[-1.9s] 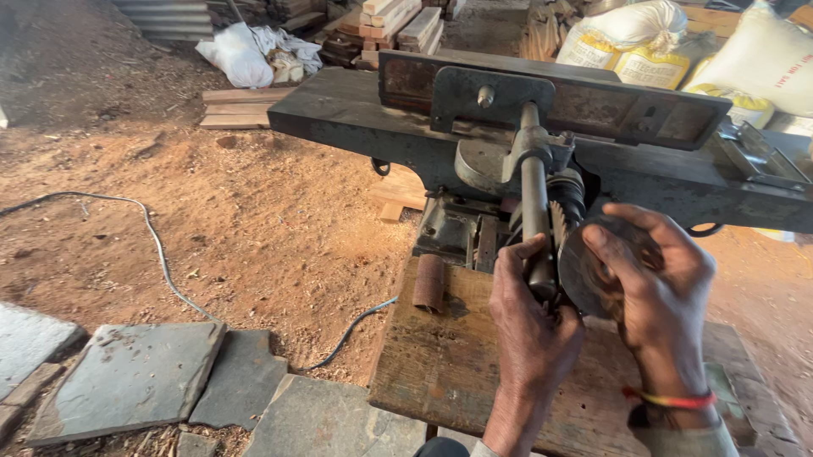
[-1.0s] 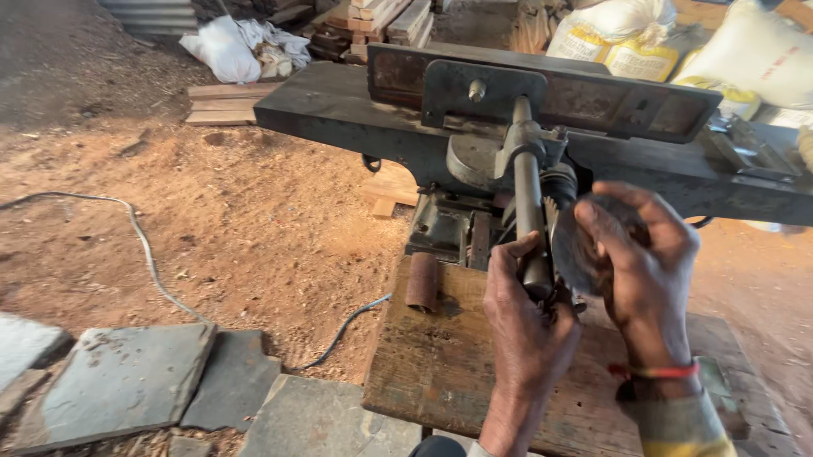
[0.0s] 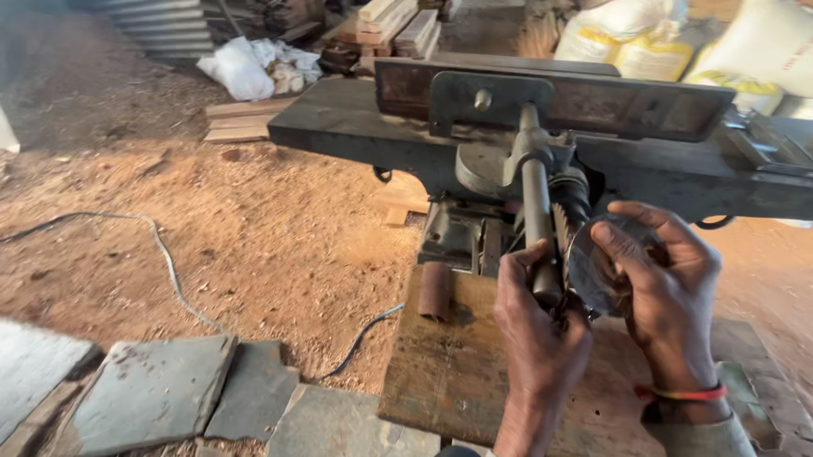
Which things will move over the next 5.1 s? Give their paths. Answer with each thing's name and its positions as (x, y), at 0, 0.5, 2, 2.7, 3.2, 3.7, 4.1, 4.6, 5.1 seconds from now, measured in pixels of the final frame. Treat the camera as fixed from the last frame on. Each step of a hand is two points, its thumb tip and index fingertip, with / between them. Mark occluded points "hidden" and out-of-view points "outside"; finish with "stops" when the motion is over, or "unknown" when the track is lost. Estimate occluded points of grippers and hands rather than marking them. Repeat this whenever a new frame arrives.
dark round grinding disc: (615, 264) (597, 233) (596, 232) (607, 239) (597, 233) (615, 261) (611, 252) (597, 230) (631, 217)
toothed circular saw blade: (561, 246) (566, 285) (567, 283) (561, 254) (567, 282) (558, 243) (559, 242) (565, 278) (556, 241)
right hand: (599, 228)/(611, 204) (580, 200)/(592, 176) (581, 200)/(592, 176) (588, 207)/(601, 184) (578, 201)/(590, 179) (595, 225)/(607, 202) (592, 218)/(604, 195) (577, 197)/(588, 173) (642, 172)/(641, 161)

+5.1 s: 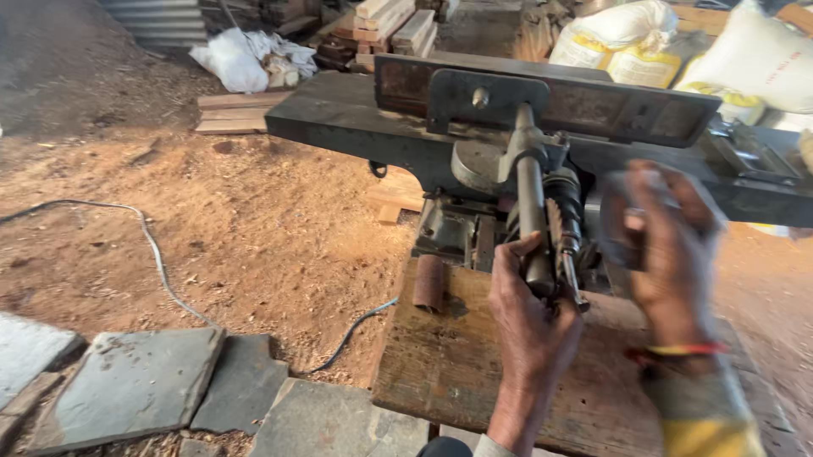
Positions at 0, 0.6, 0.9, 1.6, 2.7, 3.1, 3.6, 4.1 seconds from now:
dark round grinding disc: (629, 220) (601, 248) (612, 255) (590, 248) (617, 263) (619, 258) (609, 253) (596, 238)
toothed circular saw blade: (556, 241) (554, 241) (560, 244) (563, 244) (560, 248) (558, 248) (552, 249) (555, 278)
left hand: (562, 282)/(536, 239) (561, 285)/(537, 240) (566, 286)/(545, 242) (578, 289)/(540, 240) (554, 314)/(523, 236) (557, 299)/(531, 238) (551, 296)/(528, 236) (553, 309)/(525, 240)
right hand: (641, 177)/(640, 166) (581, 216)/(589, 194) (592, 222)/(600, 202) (588, 226)/(594, 206) (596, 238)/(619, 208) (600, 233)/(622, 205) (587, 229)/(610, 199) (574, 213)/(597, 184)

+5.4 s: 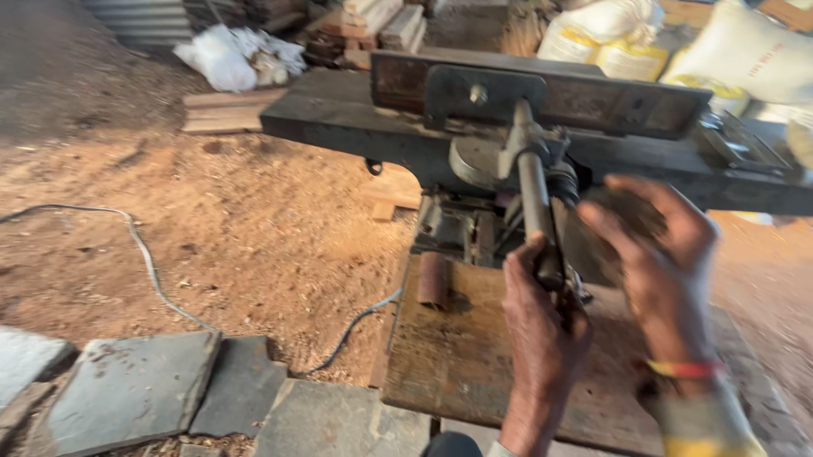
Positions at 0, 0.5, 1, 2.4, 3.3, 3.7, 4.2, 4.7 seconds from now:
dark round grinding disc: (616, 236) (606, 232) (619, 247) (621, 250) (604, 230) (602, 228) (617, 247) (608, 232)
toothed circular saw blade: (563, 241) (564, 270) (562, 238) (562, 238) (566, 275) (569, 279) (557, 242) (558, 244)
right hand: (591, 213)/(611, 183) (582, 207)/(602, 179) (598, 221)/(616, 192) (599, 222)/(618, 192) (581, 201)/(601, 175) (580, 200)/(599, 174) (593, 221)/(613, 193) (585, 207)/(604, 177)

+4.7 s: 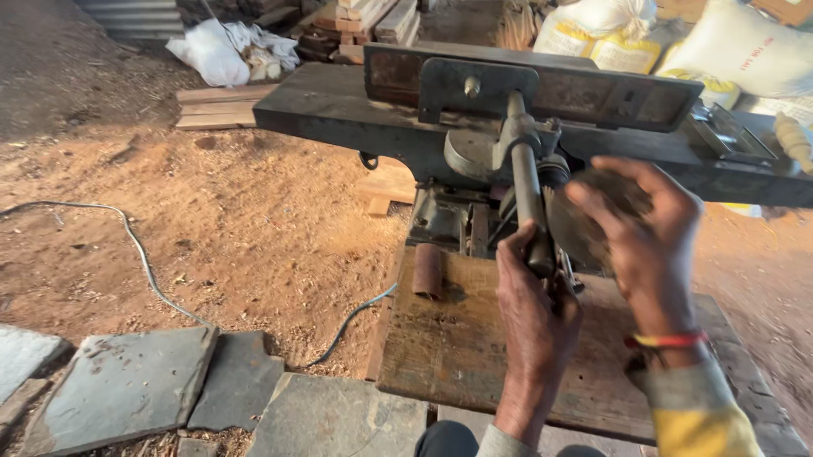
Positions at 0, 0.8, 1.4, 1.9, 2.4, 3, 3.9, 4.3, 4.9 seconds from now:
dark round grinding disc: (600, 218) (609, 226) (608, 232) (596, 211) (613, 236) (619, 231) (594, 211) (584, 204) (648, 233)
toothed circular saw blade: (551, 231) (554, 226) (555, 225) (560, 259) (554, 226) (556, 227) (555, 249) (553, 255) (563, 232)
right hand: (577, 194)/(596, 165) (589, 198)/(605, 173) (587, 206)/(607, 181) (574, 183)/(594, 158) (593, 204)/(612, 181) (596, 203)/(616, 181) (575, 180)/(592, 156) (571, 178)/(586, 154) (656, 210)/(680, 188)

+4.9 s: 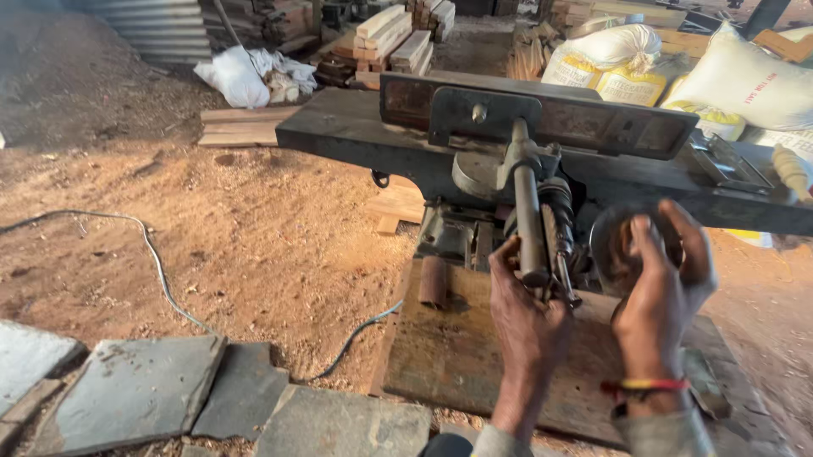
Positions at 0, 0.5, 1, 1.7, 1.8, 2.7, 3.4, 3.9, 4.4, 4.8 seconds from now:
dark round grinding disc: (631, 250) (600, 303) (574, 293) (575, 296) (576, 291) (576, 297) (576, 302) (594, 316) (633, 313) (620, 322)
toothed circular saw blade: (551, 248) (561, 262) (557, 265) (550, 269) (552, 269) (555, 262) stops
left hand: (554, 286)/(518, 237) (574, 296)/(524, 246) (580, 320)/(516, 237) (563, 314)/(507, 252) (570, 317)/(507, 254) (576, 294)/(526, 240) (557, 300)/(543, 242) (555, 303)/(545, 244) (553, 296)/(543, 243) (554, 295)/(544, 243)
right hand: (638, 229)/(660, 209) (590, 320)/(599, 293) (544, 318)/(545, 289) (544, 321)/(553, 285) (549, 323)/(557, 284) (546, 331)/(546, 301) (548, 321)/(558, 284) (594, 316)/(623, 285) (631, 321)/(624, 307) (622, 320)/(603, 296)

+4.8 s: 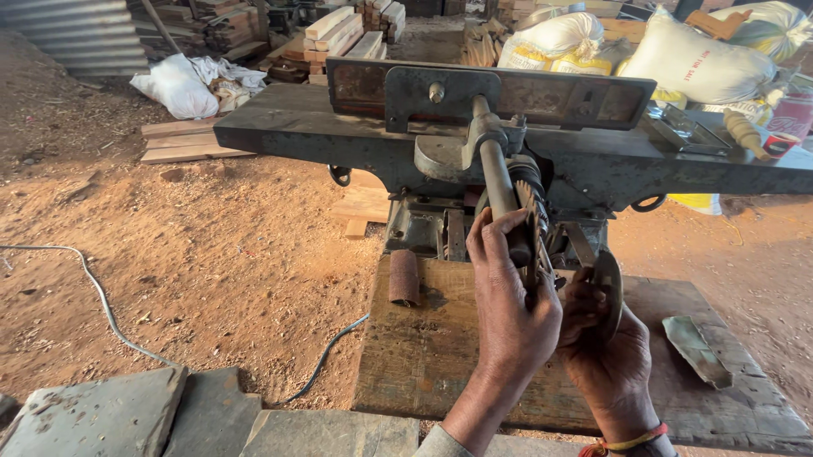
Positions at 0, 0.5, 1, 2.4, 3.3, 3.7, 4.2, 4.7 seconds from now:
dark round grinding disc: (606, 296) (591, 298) (629, 244) (562, 276) (570, 216) (590, 214) (572, 218) (562, 195)
left hand: (534, 272)/(518, 213) (537, 276)/(522, 220) (540, 288)/(491, 215) (531, 279)/(512, 214) (537, 266)/(509, 190) (533, 272)/(509, 199) (540, 279)/(513, 203) (542, 264)/(522, 192)
right hand: (608, 294)/(585, 270) (610, 286)/(598, 272) (617, 214)/(633, 183) (546, 282)/(541, 261) (552, 193)/(555, 169) (574, 187)/(582, 163) (549, 187)/(556, 164) (548, 172)/(555, 149)

